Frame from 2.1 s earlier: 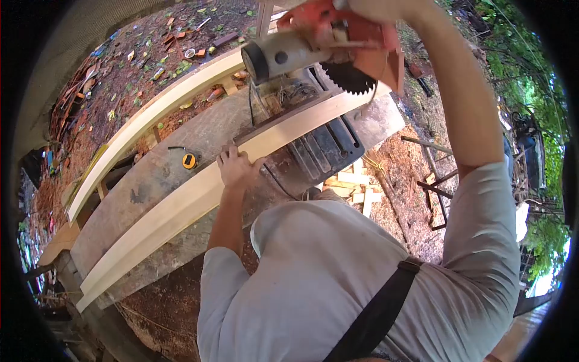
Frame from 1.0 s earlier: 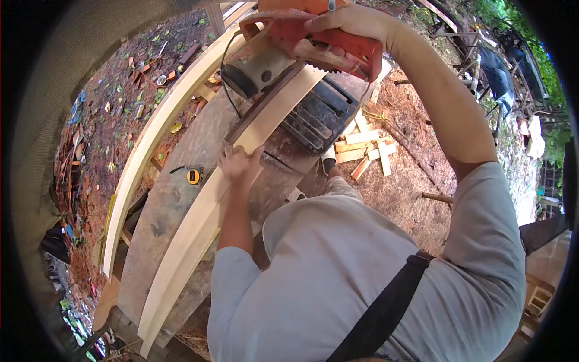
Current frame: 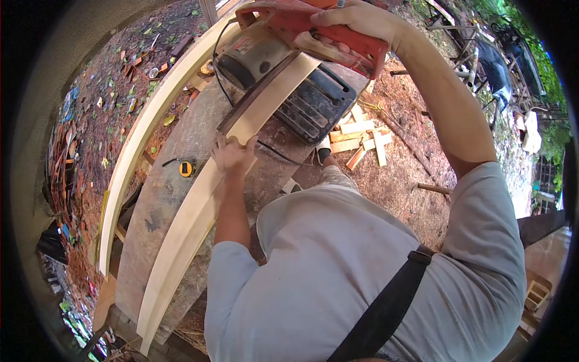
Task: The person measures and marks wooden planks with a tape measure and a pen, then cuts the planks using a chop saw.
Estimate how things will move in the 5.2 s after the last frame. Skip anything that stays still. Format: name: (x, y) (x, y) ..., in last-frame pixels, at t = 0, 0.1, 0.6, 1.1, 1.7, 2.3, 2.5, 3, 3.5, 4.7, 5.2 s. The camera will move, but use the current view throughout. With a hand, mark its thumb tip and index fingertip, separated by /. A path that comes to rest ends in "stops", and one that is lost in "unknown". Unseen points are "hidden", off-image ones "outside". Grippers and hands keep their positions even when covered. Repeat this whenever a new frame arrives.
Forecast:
white pen: hidden hidden hidden hidden hidden hidden hidden hidden hidden (351, 15) (356, 29)
right hand: (316, 22)/(319, 35) (317, 22)/(319, 35) (319, 25)/(319, 36) (316, 21)/(315, 30) (318, 24)/(315, 31) (321, 28)/(321, 36) (313, 17)/(311, 25) (319, 24)/(319, 33) (318, 25)/(319, 35) (322, 33)/(327, 41) (329, 41)/(330, 49)

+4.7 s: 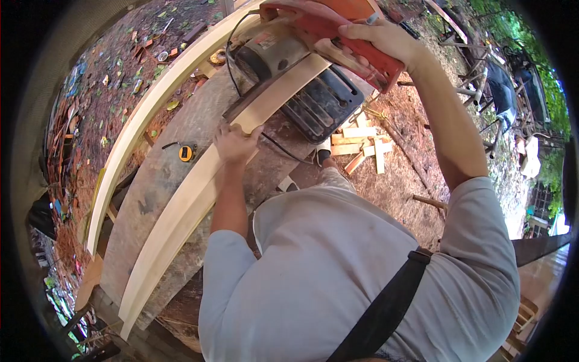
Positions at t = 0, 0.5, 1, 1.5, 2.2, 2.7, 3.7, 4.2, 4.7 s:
red chop saw: (312, 41) (312, 38) (306, 15) outside stops
long pale wooden plank: (205, 168) (208, 167) (201, 172) (198, 173) (197, 177) (197, 177) (177, 223) (149, 241) (128, 149)
short wooden offcut: hidden hidden (360, 46) (360, 46) (363, 42) (412, 136) hidden hidden hidden
white pen: (372, 19) (374, 33) outside (352, 25) (347, 49) (308, 82) (200, 204) (146, 243) (142, 118)
left hand: (260, 129)/(238, 129) (260, 128)/(237, 128) (248, 153)/(228, 150) (237, 165)/(225, 156) (238, 213)/(229, 218) (213, 237)/(209, 240) (145, 278)/(140, 274) (113, 305)/(109, 304) (102, 226)/(91, 219)
right hand: (341, 32)/(345, 41) (346, 41)/(346, 49) outside (484, 11)/(475, 3) (340, 52)/(339, 56) (405, 130)/(403, 131) (198, 200)/(184, 182) (148, 235)/(130, 220) (146, 122)/(138, 113)

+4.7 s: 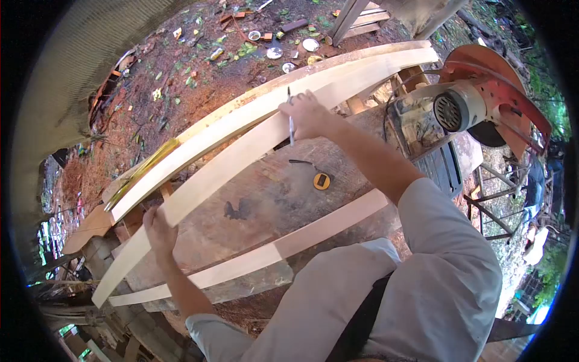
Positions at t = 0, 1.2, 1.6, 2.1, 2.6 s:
long pale wooden plank: (252, 147) (254, 110) (253, 110) (245, 123) (245, 123)
long pale wooden plank: (258, 259) (258, 259) (258, 259) (264, 254) (275, 252)
white pen: (290, 122) (314, 89) (314, 92) (326, 232) (337, 239)
left hand: (172, 221)/(159, 209) (217, 145)/(208, 132) (217, 147)/(210, 136) (272, 260)/(257, 248) (260, 273)/(255, 261)
right hand: (295, 131)/(285, 113) (315, 84)/(306, 74) (316, 91)/(308, 75) (325, 234)/(316, 221) (341, 240)/(331, 224)

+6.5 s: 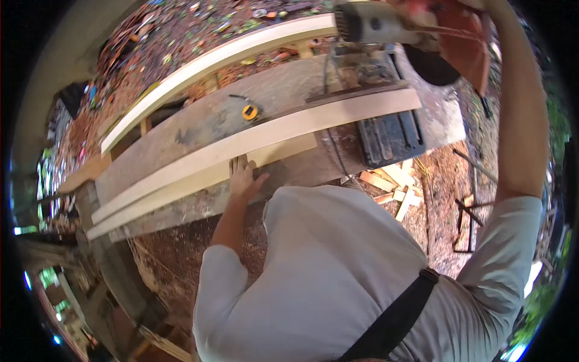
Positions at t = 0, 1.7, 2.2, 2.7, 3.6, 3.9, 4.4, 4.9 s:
red chop saw: (421, 32) hidden hidden hidden (421, 64) (421, 69) (419, 74) (420, 75)
long pale wooden plank: (231, 148) hidden hidden hidden (253, 141) stops
long pale wooden plank: (204, 179) (218, 199) stops
white pen: hidden hidden hidden hidden hidden hidden (474, 69) (474, 81)

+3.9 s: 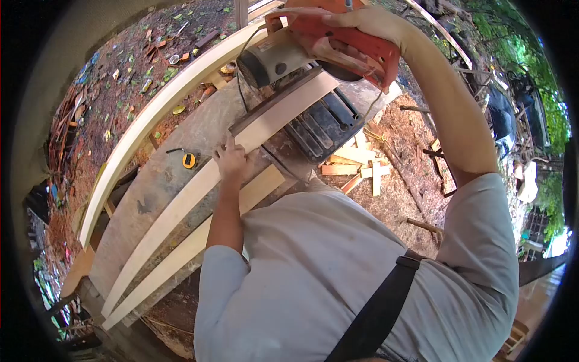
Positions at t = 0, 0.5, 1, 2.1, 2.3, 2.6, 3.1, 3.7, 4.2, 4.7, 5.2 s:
red chop saw: (321, 50) (323, 55) (324, 56) (296, 20) (294, 12) (300, 9) stops
long pale wooden plank: (199, 185) (200, 185) (199, 186) (193, 192) (193, 191) (192, 192) (200, 183) (197, 188) (228, 228) (234, 254) (180, 273)
white pen: hidden (362, 22) (368, 34) hidden hidden (487, 63) (343, 84) (402, 122) hidden hidden hidden
left hand: (256, 151)/(241, 152) (256, 151)/(240, 151) (256, 151)/(240, 152) (240, 165)/(227, 162) (242, 163)/(227, 161) (244, 162)/(230, 162) (256, 175)/(239, 172) (208, 178)/(213, 176) (209, 241)/(212, 233) (150, 295)/(155, 287) (135, 318)/(143, 313)
right hand: (324, 19)/(322, 26) (336, 40)/(340, 50) (340, 50)/(344, 59) outside outside (477, 39)/(476, 37) (342, 83)/(345, 76) (397, 116)/(402, 120) (367, 127)/(366, 133) (419, 145)/(420, 148) (386, 170)/(392, 169)

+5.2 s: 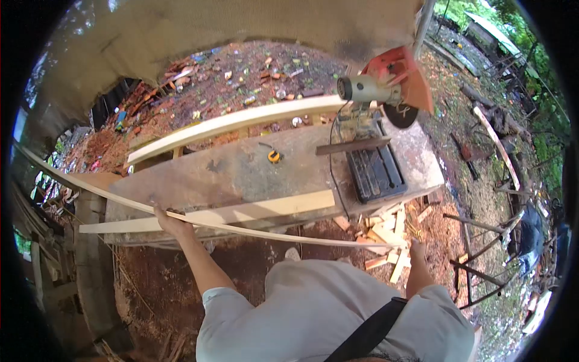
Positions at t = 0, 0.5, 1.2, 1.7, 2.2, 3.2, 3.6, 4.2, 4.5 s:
long pale wooden plank: (208, 224) (174, 174) (305, 243) (261, 206) (267, 185) (256, 197) stops
yellow tape measure: (274, 157) (274, 157) (274, 157) (274, 157) (274, 157) (312, 194) (308, 200) (311, 201) (345, 199)
white pen: hidden hidden hidden hidden (326, 182) (318, 198) hidden hidden hidden
left hand: (155, 205)/(164, 210) (199, 176)/(191, 179) (304, 255)/(290, 244) (242, 209)/(238, 192) (242, 185)/(237, 184) (314, 191)/(313, 189) (227, 214)/(222, 209) (225, 207)/(227, 212) (150, 218)/(152, 220)
right hand: (412, 239)/(416, 242) (411, 234)/(407, 237) (485, 192)/(472, 184) (389, 198)/(385, 197) (323, 181)/(323, 191) (307, 207)/(303, 187) (302, 209)/(305, 207) (305, 206)/(313, 208) (366, 207)/(371, 209)

